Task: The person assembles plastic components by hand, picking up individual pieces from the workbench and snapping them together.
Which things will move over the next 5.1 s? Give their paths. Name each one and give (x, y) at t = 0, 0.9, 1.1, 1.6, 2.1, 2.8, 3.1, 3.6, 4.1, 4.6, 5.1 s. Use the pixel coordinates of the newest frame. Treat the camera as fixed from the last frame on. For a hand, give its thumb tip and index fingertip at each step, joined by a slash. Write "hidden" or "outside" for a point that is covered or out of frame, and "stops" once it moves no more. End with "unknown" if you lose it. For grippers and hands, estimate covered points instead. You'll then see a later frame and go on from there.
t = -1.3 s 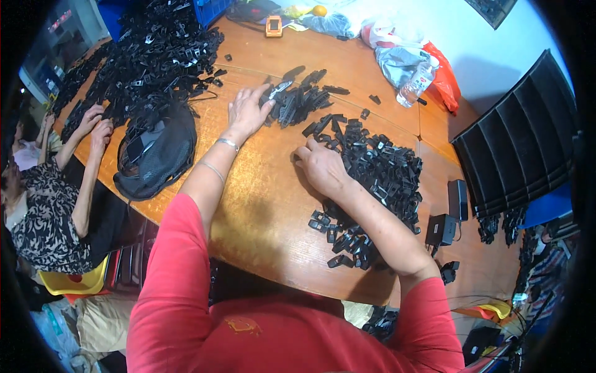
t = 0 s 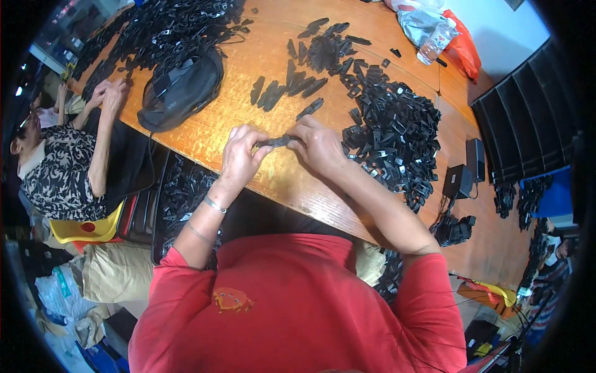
long black plastic piece: (310, 109) (310, 109) (310, 109) (301, 120) (293, 126) (289, 121) (218, 164) hidden hidden hidden hidden
long black plastic piece: (267, 94) (267, 94) (267, 94) (267, 94) (267, 94) (267, 94) (267, 94) (270, 89) (278, 124) (280, 138) (239, 159)
small black plastic clip: hidden (333, 146) (331, 143) (332, 152) (316, 138) (296, 122) hidden hidden hidden hidden hidden
small black plastic clip: hidden hidden hidden hidden hidden hidden hidden (313, 142) (308, 149) (295, 137) hidden
left hand: (268, 149)/(265, 139) (201, 161)/(203, 153) (271, 129)/(271, 121) (292, 124)/(293, 115) (300, 149)/(300, 149) (286, 129)/(282, 122) (211, 167)/(209, 158) (273, 108)/(268, 97) (270, 126)/(277, 116) (273, 143)/(270, 133) (231, 166)/(229, 157)
right hand: (291, 145)/(293, 135) (335, 153)/(337, 143) (336, 146)/(338, 143) (335, 145)/(340, 137) (303, 152)/(309, 142) (297, 129)/(300, 122) (322, 150)/(325, 137) (310, 150)/(315, 143) (313, 155)/(316, 148) (295, 144)/(299, 136) (296, 147)/(306, 143)

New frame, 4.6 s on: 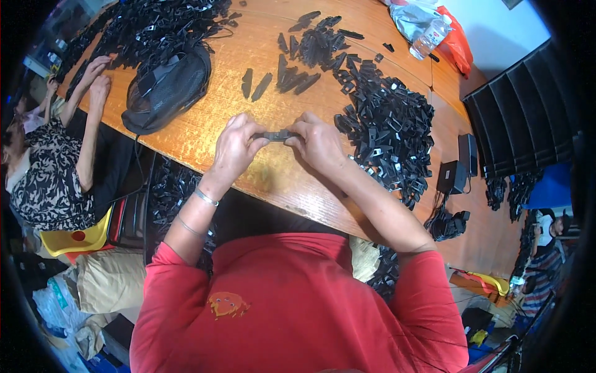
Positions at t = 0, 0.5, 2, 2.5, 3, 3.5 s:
long black plastic piece: (272, 136) (230, 159) hidden hidden hidden hidden
long black plastic piece: (262, 87) (262, 87) (262, 87) (262, 87) (262, 87) (272, 116)
small black clip with metal insert: hidden hidden (317, 139) (323, 138) (321, 122) (301, 126)
small black plastic clip: hidden hidden hidden (331, 144) (314, 156) hidden
left hand: (265, 142)/(262, 132) (221, 167)/(219, 157) (318, 149)/(321, 131) (318, 140)/(316, 126) (307, 154)/(307, 147) (266, 126)/(262, 109)
right hand: (288, 143)/(292, 133) (289, 145)/(299, 141) (320, 141)/(323, 134) (332, 145)/(335, 144) (316, 153)/(315, 153) (302, 135)/(304, 122)

